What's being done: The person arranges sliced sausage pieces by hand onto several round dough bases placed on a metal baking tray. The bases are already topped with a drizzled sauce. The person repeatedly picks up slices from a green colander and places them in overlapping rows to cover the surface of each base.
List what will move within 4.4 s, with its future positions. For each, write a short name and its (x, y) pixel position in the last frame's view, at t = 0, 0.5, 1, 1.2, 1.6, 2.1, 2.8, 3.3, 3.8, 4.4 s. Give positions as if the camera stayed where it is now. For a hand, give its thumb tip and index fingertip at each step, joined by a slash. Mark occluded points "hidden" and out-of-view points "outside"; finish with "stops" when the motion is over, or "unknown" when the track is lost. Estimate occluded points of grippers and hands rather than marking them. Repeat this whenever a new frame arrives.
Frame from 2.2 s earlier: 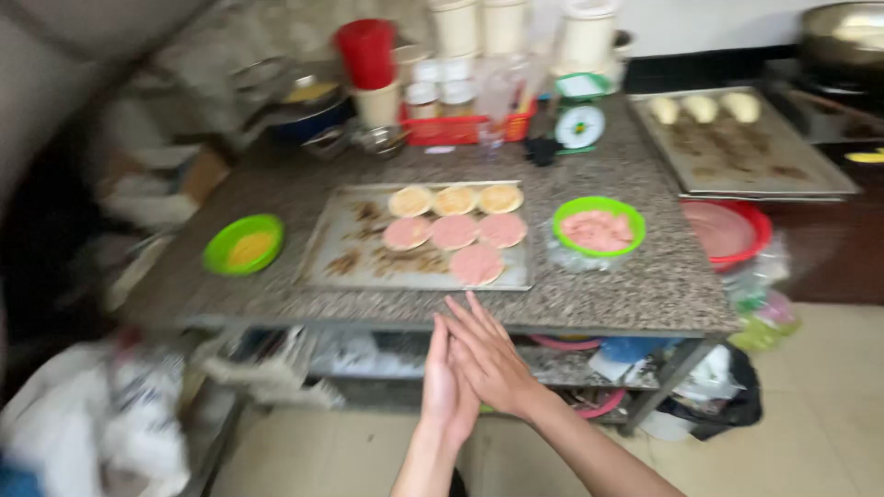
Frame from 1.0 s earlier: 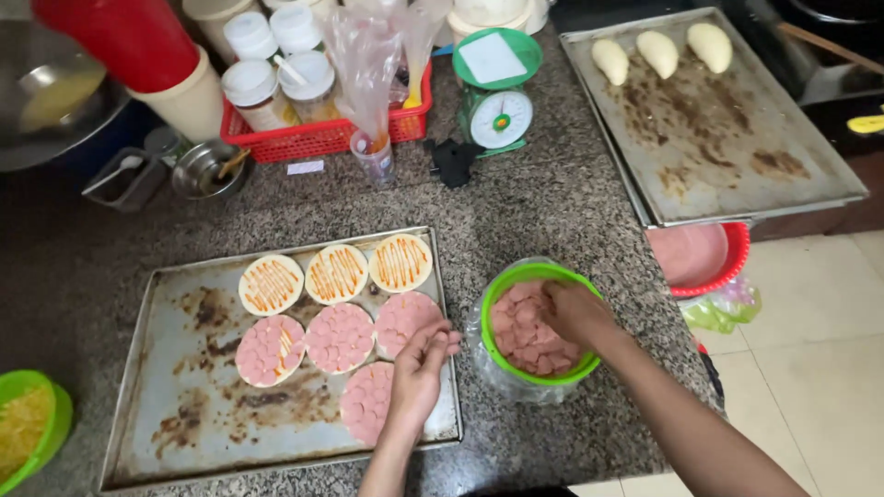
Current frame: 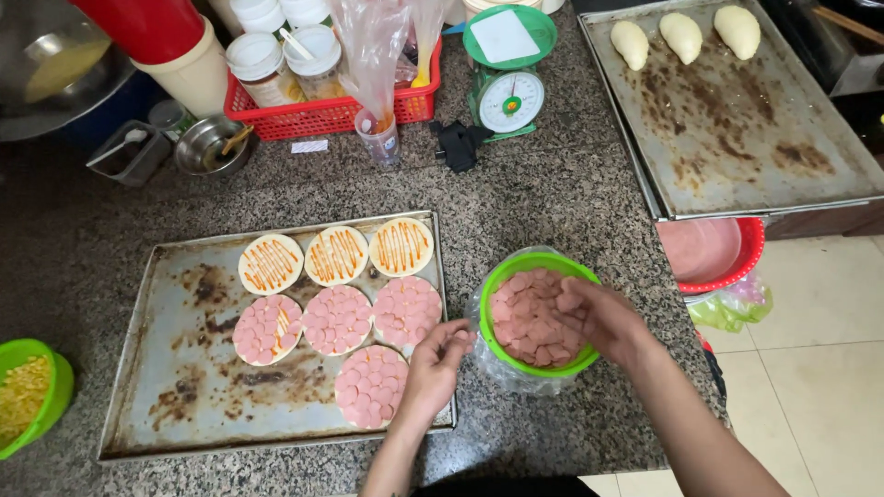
handful of pink sausage slices: (569, 302) (492, 318) (377, 339) (336, 347) (304, 338) (297, 348) (322, 348) (316, 352) (299, 352) (316, 334)
left hand: (463, 336)/(469, 324) (467, 332)/(467, 313) (349, 337)/(346, 345) (293, 340)/(290, 340) (257, 331)/(265, 325) (267, 339)/(272, 332) (275, 353)/(276, 357) (283, 353)/(275, 358) (274, 338)/(274, 340) (244, 315)/(243, 322)
right hand: (565, 284)/(560, 284) (494, 303)/(486, 300) (376, 334)/(368, 323) (335, 329)/(328, 337) (299, 321)/(298, 330) (291, 327)/(289, 340) (320, 335)/(320, 345) (312, 335)/(313, 346) (289, 330)/(289, 342) (314, 324)/(314, 334)

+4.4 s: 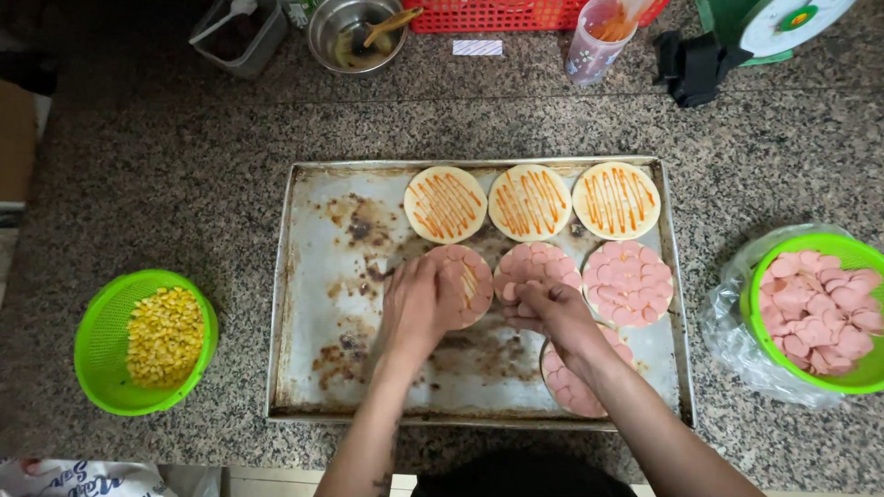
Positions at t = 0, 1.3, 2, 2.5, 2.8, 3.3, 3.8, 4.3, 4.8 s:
handful of pink sausage slices: (519, 301) (509, 310) (521, 307) (510, 313) (518, 310) (523, 309) (532, 314) (608, 336) (703, 344)
left hand: (449, 273)/(439, 280) (484, 286)/(477, 292) (471, 282)/(461, 288) (500, 297)/(496, 297) (445, 287)/(442, 289) (467, 297)/(456, 306) (422, 299)/(412, 306) (485, 323)/(479, 324) (622, 343)/(623, 343)
right hand: (518, 289)/(516, 301) (499, 288)/(500, 303) (517, 292)/(514, 301) (500, 287)/(498, 301) (510, 294)/(508, 299) (518, 294)/(517, 298) (527, 293)/(522, 298) (620, 322)/(597, 314) (710, 333)/(703, 326)

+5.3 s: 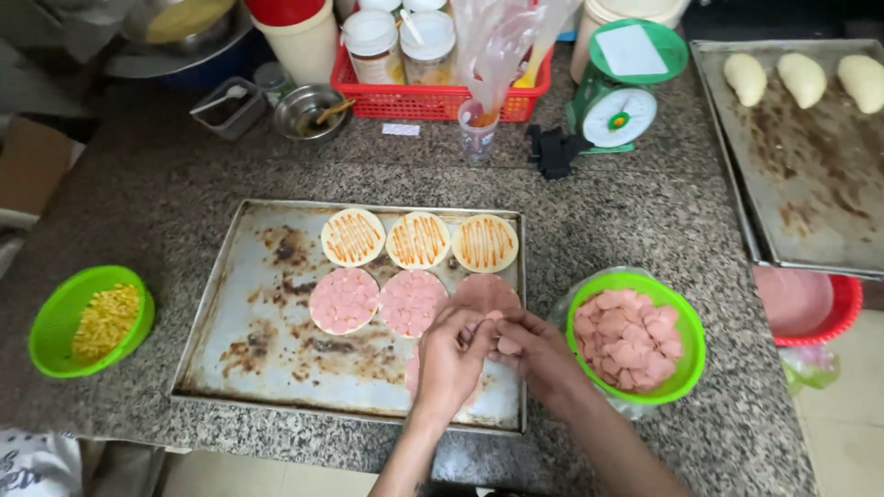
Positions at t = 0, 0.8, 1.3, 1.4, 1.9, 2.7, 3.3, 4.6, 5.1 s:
handful of pink sausage slices: (504, 335) (527, 257) (525, 260) (526, 260) (518, 251) (523, 252) (518, 251) (524, 257) (516, 257)
left hand: (491, 323)/(488, 330) (483, 218)/(481, 223) (489, 220)/(482, 227) (486, 221)/(481, 227) (505, 223)/(504, 219) (489, 233)/(486, 238) (485, 236)/(478, 237) (486, 246)/(482, 253) (486, 243)/(477, 248)
right hand: (498, 325)/(499, 319) (526, 250)/(524, 242) (524, 245)/(521, 249) (526, 244)/(521, 251) (518, 247)/(515, 242) (519, 246)/(517, 249) (522, 244)/(516, 247) (522, 249)/(521, 253) (515, 248)/(516, 252)

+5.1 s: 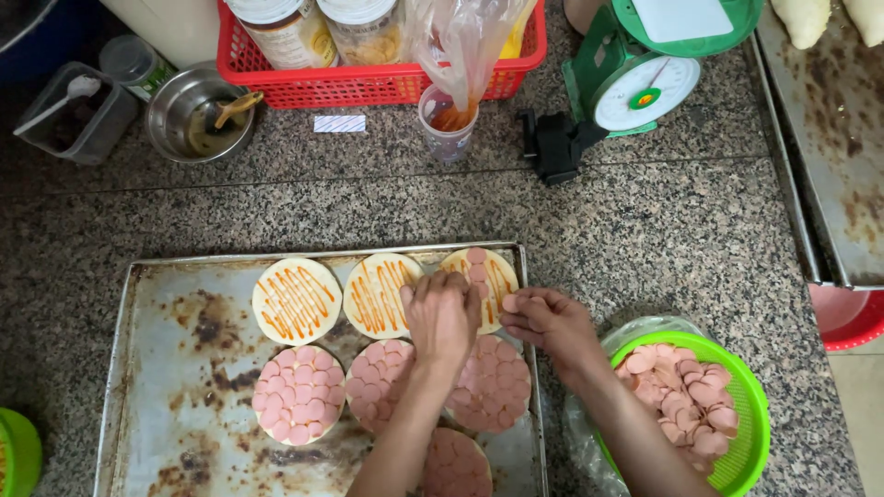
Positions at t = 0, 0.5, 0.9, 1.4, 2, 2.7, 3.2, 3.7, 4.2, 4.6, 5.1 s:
handful of pink sausage slices: (517, 306) (518, 315) (531, 319) (523, 329) (506, 338) (528, 322) (515, 326) (517, 313) (519, 306) (515, 307) (511, 305)
left hand: (475, 290)/(464, 296) (452, 296)/(449, 306) (479, 309)/(474, 317) (478, 308)/(468, 317) (491, 328)/(485, 326) (478, 329)/(470, 336) (500, 318)/(493, 312) (438, 276)/(437, 281) (456, 257)/(448, 264) stops
right hand: (515, 298)/(514, 295) (527, 304)/(516, 293) (532, 314)/(528, 292) (519, 314)/(513, 312) (504, 328)/(496, 320) (524, 321)/(523, 314) (515, 308)/(507, 312) (518, 291)/(510, 299) (523, 289)/(515, 293) (519, 290)/(510, 295) (516, 286)/(505, 291)

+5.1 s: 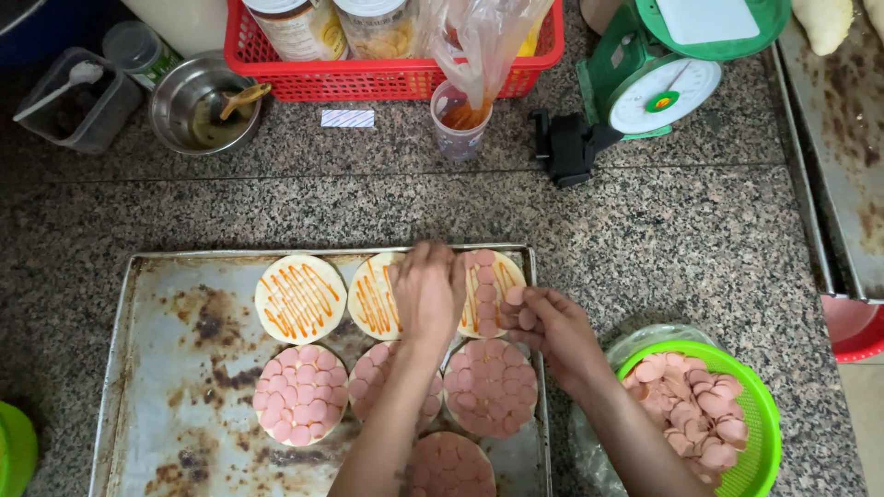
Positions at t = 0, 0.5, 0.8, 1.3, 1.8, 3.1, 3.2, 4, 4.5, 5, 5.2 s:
handful of pink sausage slices: (521, 309) (506, 317) (508, 309) (503, 308) (500, 307) hidden hidden hidden hidden hidden hidden
handful of pink sausage slices: hidden hidden hidden hidden hidden hidden hidden hidden hidden (685, 419) (639, 414)
left hand: (460, 264)/(453, 269) (440, 281)/(438, 285) (453, 276)/(449, 281) (449, 275)/(440, 283) (450, 272)/(440, 281) (445, 289)/(436, 295) (444, 290)/(434, 295) (528, 399)/(518, 405) (575, 482)/(562, 481) (617, 483)/(609, 470) (636, 495)/(640, 475)
right hand: (527, 290)/(515, 295) (503, 311)/(496, 295) (506, 307)/(504, 288) (502, 303)/(496, 298) (498, 303)/(495, 298) (497, 306)/(489, 302) (497, 307)/(487, 305) (697, 380)/(693, 358) (677, 464)/(671, 437) (684, 421)/(680, 393) (652, 411)/(638, 383)

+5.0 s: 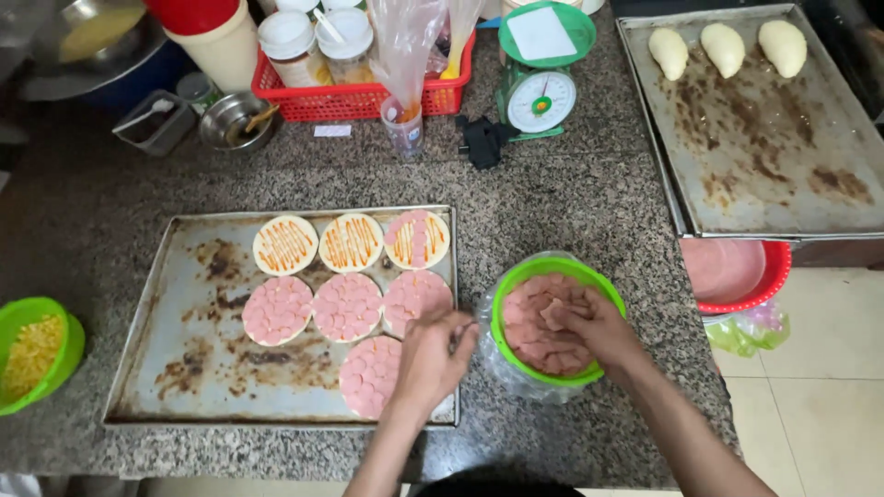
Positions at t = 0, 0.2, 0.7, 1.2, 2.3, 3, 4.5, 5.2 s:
handful of pink sausage slices: (555, 316) (515, 306) (435, 287) (439, 280) (434, 267) (431, 274) (437, 273) (429, 274)
left hand: (477, 329)/(477, 326) (474, 314)/(479, 304) (402, 277)/(408, 271) (380, 259)/(383, 261) (384, 246)/(378, 253) (409, 259)/(406, 253) (394, 255)/(391, 259) (408, 250)/(408, 255)
right hand: (551, 313)/(554, 300) (520, 300)/(516, 287) (435, 282)/(431, 271) (435, 269)/(432, 269) (426, 251)/(421, 258) (430, 254)/(423, 259) (437, 260)/(436, 263) (428, 269)/(430, 265)

